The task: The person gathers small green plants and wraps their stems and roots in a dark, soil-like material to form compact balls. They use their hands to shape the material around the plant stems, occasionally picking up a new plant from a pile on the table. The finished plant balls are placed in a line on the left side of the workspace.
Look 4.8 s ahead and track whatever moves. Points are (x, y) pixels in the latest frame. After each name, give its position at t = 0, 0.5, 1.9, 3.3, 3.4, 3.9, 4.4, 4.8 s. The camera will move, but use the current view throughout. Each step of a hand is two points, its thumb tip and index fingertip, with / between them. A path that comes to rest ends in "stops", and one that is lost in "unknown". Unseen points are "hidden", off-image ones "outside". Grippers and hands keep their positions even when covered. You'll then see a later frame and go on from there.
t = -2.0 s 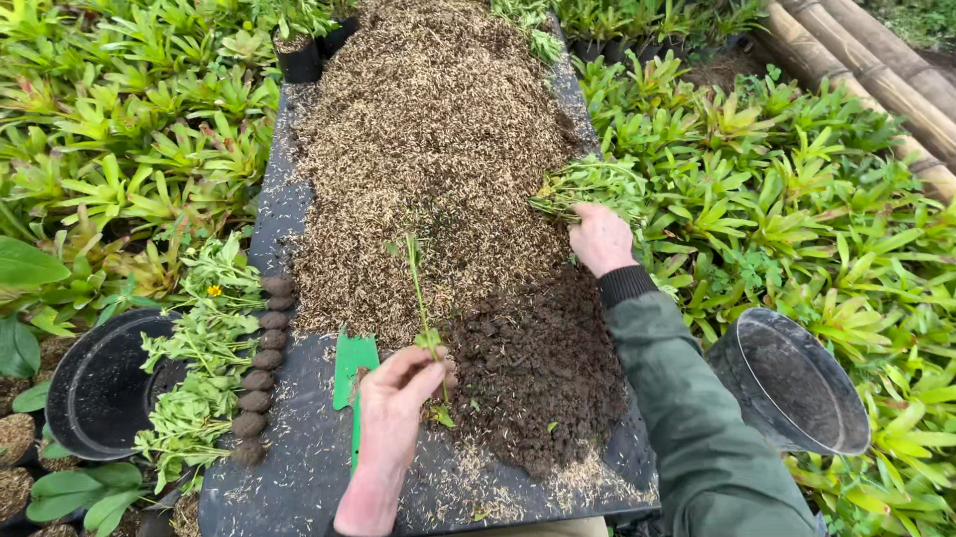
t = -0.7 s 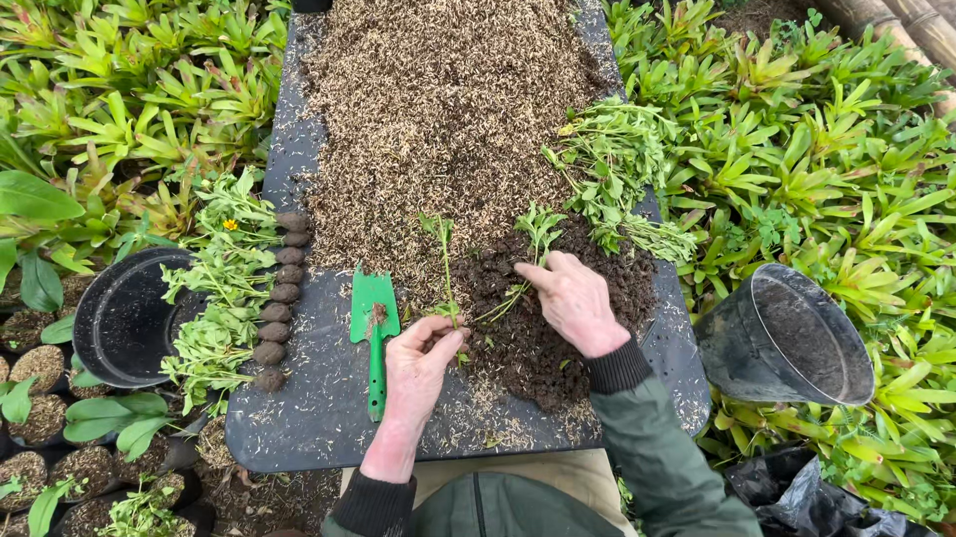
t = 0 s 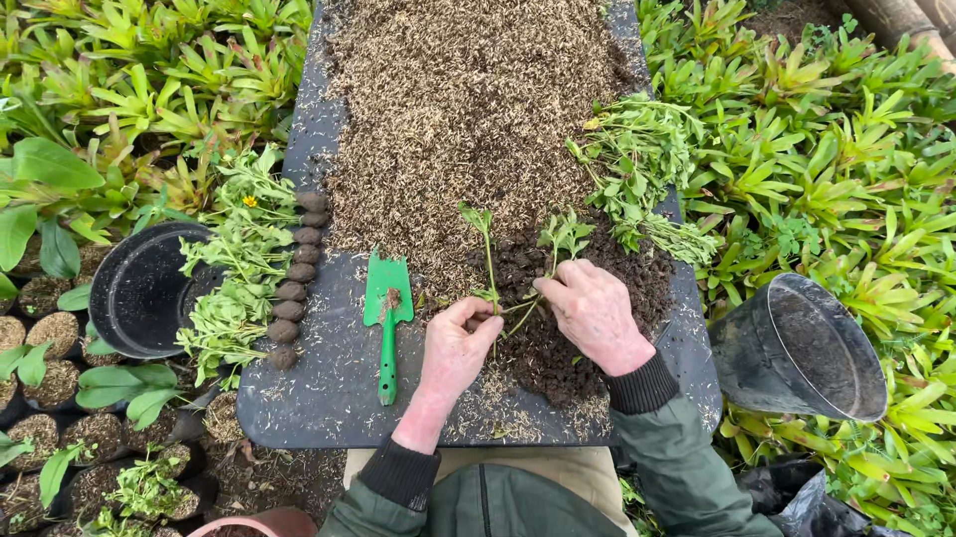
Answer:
bunch of green plant cuttings: (488, 265) (504, 293) (499, 288) (464, 297) (436, 276) (390, 266) (435, 264) (373, 258)
left hand: (497, 322)/(499, 312) (515, 342)/(512, 327) (477, 364)/(479, 350) (452, 371)/(457, 356) (444, 352)/(447, 338) (435, 336)/(434, 315) (455, 341)/(455, 334) (423, 318)/(428, 317)
right hand: (552, 290)/(544, 292) (526, 306)/(509, 301) (525, 307)/(518, 298) (545, 330)/(544, 348) (524, 368)/(525, 392) (479, 401)/(463, 376) (456, 349)/(446, 345) (483, 319)/(469, 307)

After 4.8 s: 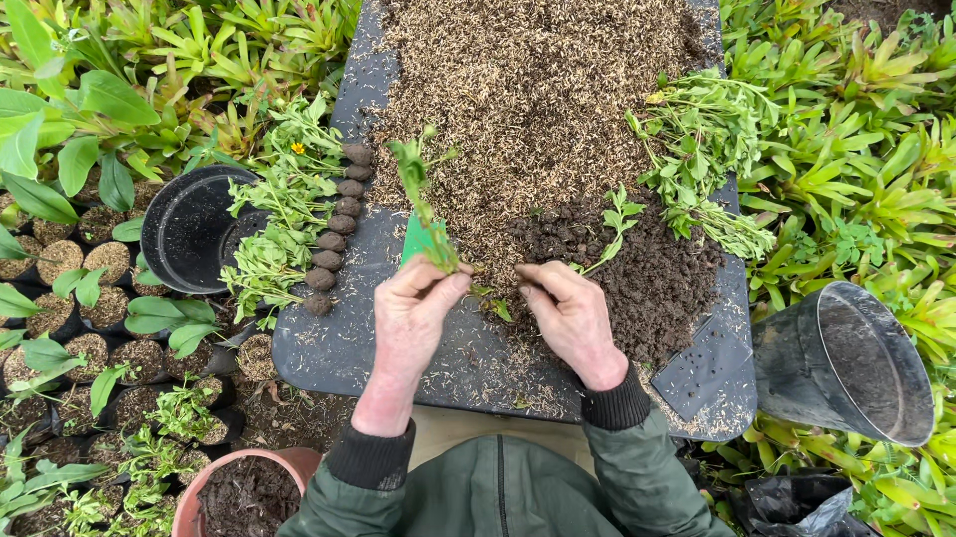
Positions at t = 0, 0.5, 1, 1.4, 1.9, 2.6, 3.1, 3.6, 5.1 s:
bunch of green plant cuttings: (424, 209) (415, 215) (488, 211) (521, 246) (504, 248) (498, 242) (506, 245) (493, 229) (444, 221)
curved green plant cutting: (611, 246) (611, 246) (578, 244) (538, 277) hidden hidden hidden hidden hidden
left hand: (468, 275)/(473, 275) (449, 282)/(452, 280) (514, 283)/(514, 280) (544, 286)/(542, 287) (528, 286)/(522, 287) (512, 286)/(507, 289) (516, 286)/(513, 290) (505, 285)/(502, 288) (483, 274)/(482, 258)
right hand: (525, 286)/(512, 272) (622, 261)/(620, 254) (580, 236)/(583, 235) (539, 254)/(538, 247) (547, 289)/(541, 267) (547, 311)/(534, 311) (527, 330)/(525, 337) (539, 352)/(526, 353) (547, 308)/(534, 289)

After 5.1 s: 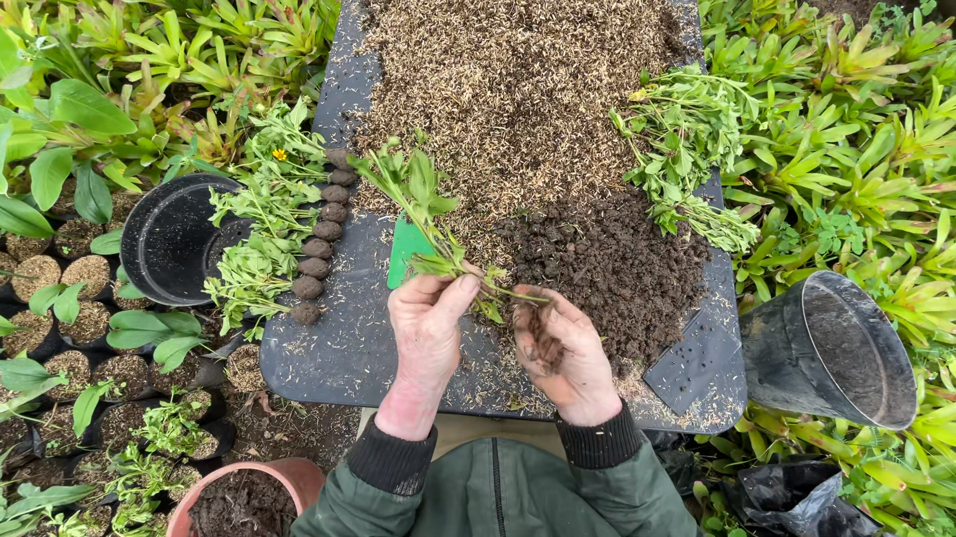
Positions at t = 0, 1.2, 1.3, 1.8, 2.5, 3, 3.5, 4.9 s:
bunch of green plant cuttings: (430, 227) (404, 218) (412, 219) (457, 225) (504, 236) (500, 250) (497, 251) (471, 243)
left hand: (472, 279)/(470, 263) (446, 270)/(442, 253) (455, 273)/(451, 259) (485, 286)/(483, 278) (515, 303)/(517, 296) (531, 307)/(529, 295) (530, 308)/(528, 300) (502, 294)/(500, 291)
right hand: (537, 311)/(524, 293) (526, 434)/(506, 430) (513, 459)/(496, 439) (533, 349)/(537, 315) (537, 313)/(530, 304) (532, 320)/(532, 306) (525, 326)/(531, 314) (597, 209)/(594, 208)

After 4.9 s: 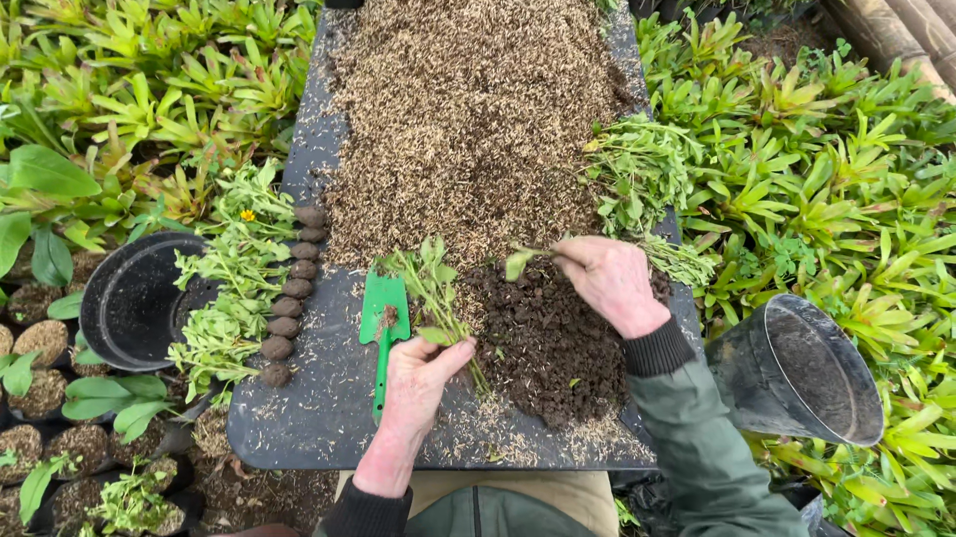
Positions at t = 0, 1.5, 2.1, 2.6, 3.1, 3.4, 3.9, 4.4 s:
bunch of green plant cuttings: (438, 298) (463, 315) (462, 311) (449, 309) stops
short green plant cutting: (535, 257) (495, 370) hidden hidden hidden hidden hidden hidden
left hand: (471, 347)/(469, 344) (487, 348)/(485, 349) (484, 349)/(481, 351) (474, 345)/(474, 345) (489, 346)/(486, 339) stops
right hand: (559, 256)/(556, 255) (489, 353)/(479, 345) (503, 384)/(493, 378) (501, 370)/(498, 365) (486, 390)/(491, 365) (490, 380)/(499, 356) (496, 377)/(502, 368) (564, 323)/(563, 310)

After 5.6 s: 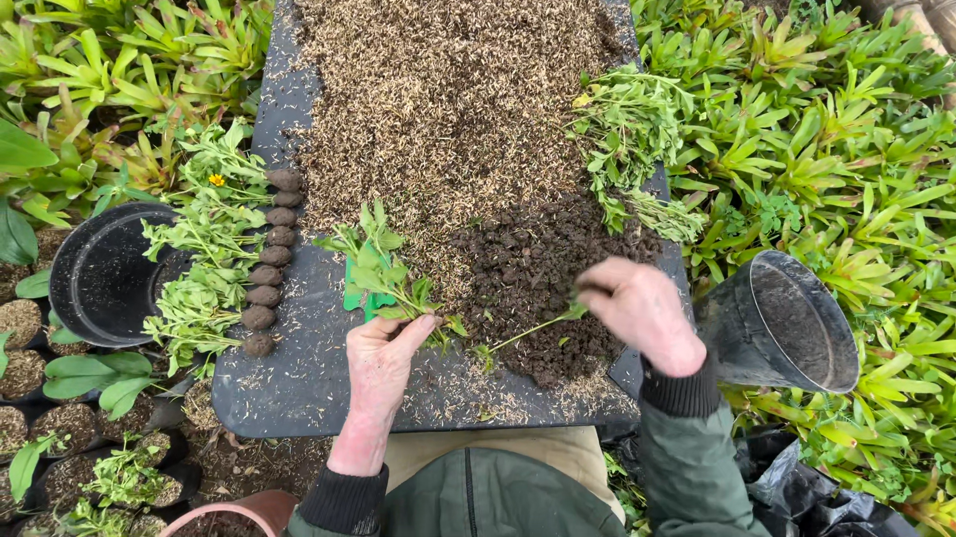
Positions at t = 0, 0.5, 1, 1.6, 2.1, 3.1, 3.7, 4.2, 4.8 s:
bunch of green plant cuttings: (384, 276) (397, 274) (411, 273) (439, 276) (451, 280) (462, 289) (468, 302) (457, 322) (465, 339)
thin green plant cutting: (530, 330) (530, 329) (528, 328) (500, 302) (474, 300) hidden hidden hidden hidden
left hand: (433, 319)/(431, 309) (443, 322)/(438, 313) (453, 321)/(449, 315) (470, 325)/(465, 325) (473, 325)/(471, 324) (462, 351)/(463, 343) (463, 367)/(459, 368) (444, 391)/(438, 396) (440, 408)/(431, 412)
right hand: (581, 290)/(572, 290) (549, 331)/(546, 328) (545, 332)/(545, 336) (495, 312)/(504, 279) (476, 311)/(477, 279) (541, 271)/(533, 260) (514, 284)/(502, 279) (509, 299)/(497, 300) (504, 301)/(510, 310)

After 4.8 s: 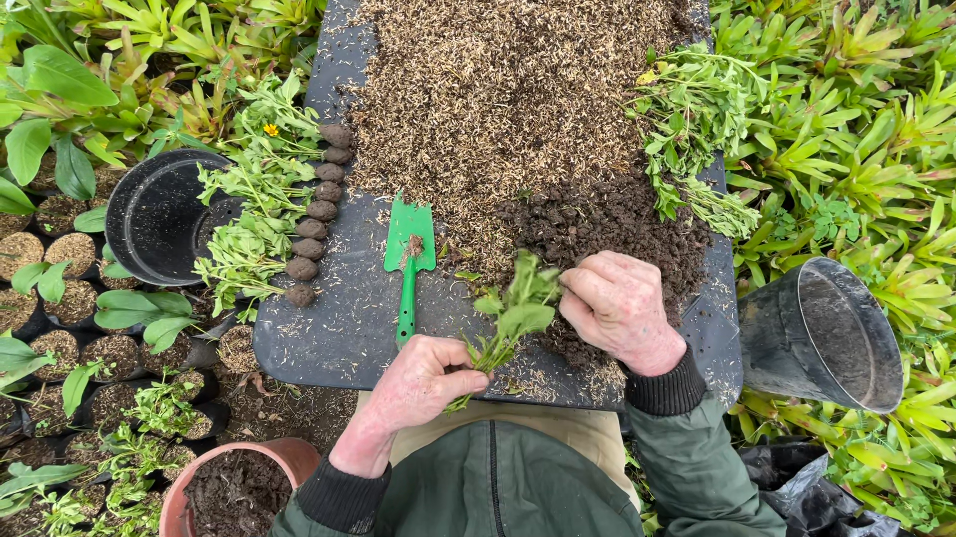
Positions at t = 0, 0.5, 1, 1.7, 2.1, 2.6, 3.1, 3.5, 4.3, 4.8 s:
bunch of green plant cuttings: (512, 313) (411, 265) (338, 250) (384, 226) (393, 232) (406, 230) (408, 226) (409, 229) (430, 230) (432, 237)
left hand: (479, 378)/(470, 381) (428, 333)/(432, 329) (385, 311)/(381, 297) (424, 285)/(422, 273) (430, 291)/(427, 278) (442, 291)/(441, 278) (444, 293)/(444, 278) (445, 295)/(444, 280) (468, 295)/(467, 283) (467, 299)/(466, 286)
right hand: (559, 278)/(563, 288) (601, 256)/(602, 241) (520, 278)/(504, 261) (555, 266)/(570, 230) (607, 264)/(600, 247) (619, 273)/(622, 261) (651, 244)/(649, 235) (671, 231)/(666, 220) (558, 365)/(571, 323) (554, 345)/(543, 327)

